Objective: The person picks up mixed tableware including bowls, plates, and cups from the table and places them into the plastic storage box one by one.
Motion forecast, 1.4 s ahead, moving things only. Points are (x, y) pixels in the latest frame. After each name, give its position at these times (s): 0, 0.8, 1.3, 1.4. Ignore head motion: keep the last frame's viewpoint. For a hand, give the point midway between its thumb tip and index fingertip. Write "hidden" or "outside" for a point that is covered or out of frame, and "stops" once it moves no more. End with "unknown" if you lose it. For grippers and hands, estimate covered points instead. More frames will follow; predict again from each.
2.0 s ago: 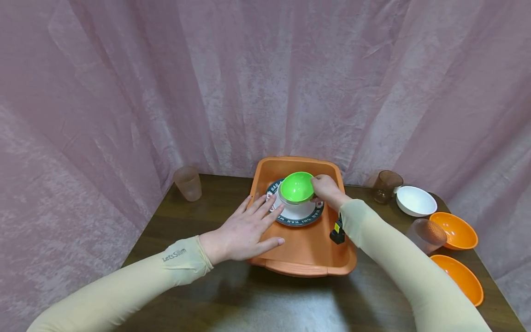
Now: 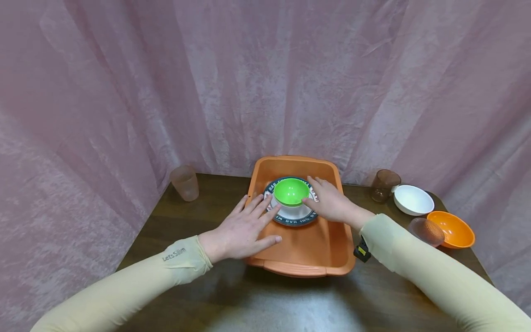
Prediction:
right hand: (302, 188) (320, 228) (339, 226) unknown

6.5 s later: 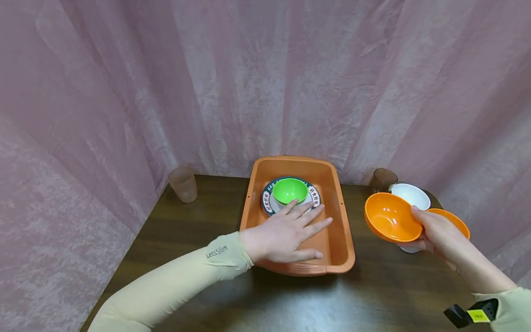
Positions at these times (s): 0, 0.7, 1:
orange plastic bowl: (393, 218) (326, 195) (307, 191)
left hand: (323, 236) (274, 212) (264, 208)
right hand: (399, 209) (332, 185) (315, 181)

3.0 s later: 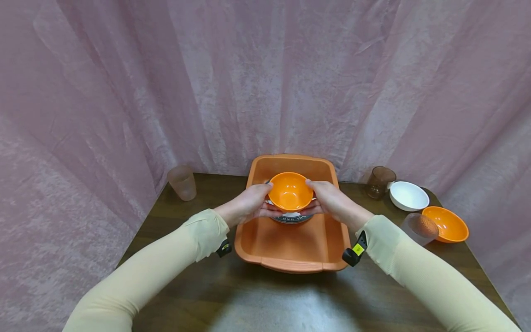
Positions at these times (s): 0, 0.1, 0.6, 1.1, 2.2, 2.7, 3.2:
orange plastic bowl: (290, 192) (291, 192) (286, 190) (284, 190) (287, 177) (289, 183) (291, 182)
left hand: (274, 185) (274, 185) (270, 183) (269, 183) (272, 168) (275, 169) (275, 172)
right hand: (299, 184) (300, 183) (309, 181) (305, 199) unknown

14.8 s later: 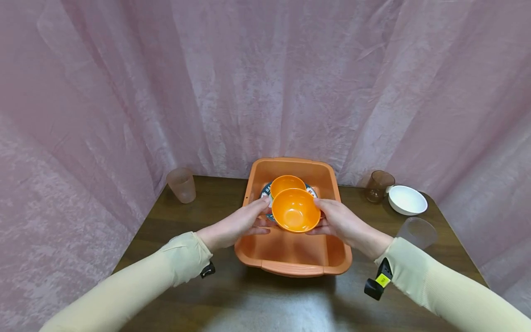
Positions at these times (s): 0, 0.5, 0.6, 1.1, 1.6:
orange plastic bowl: (296, 210) (292, 213) (292, 213) (290, 212) (284, 207)

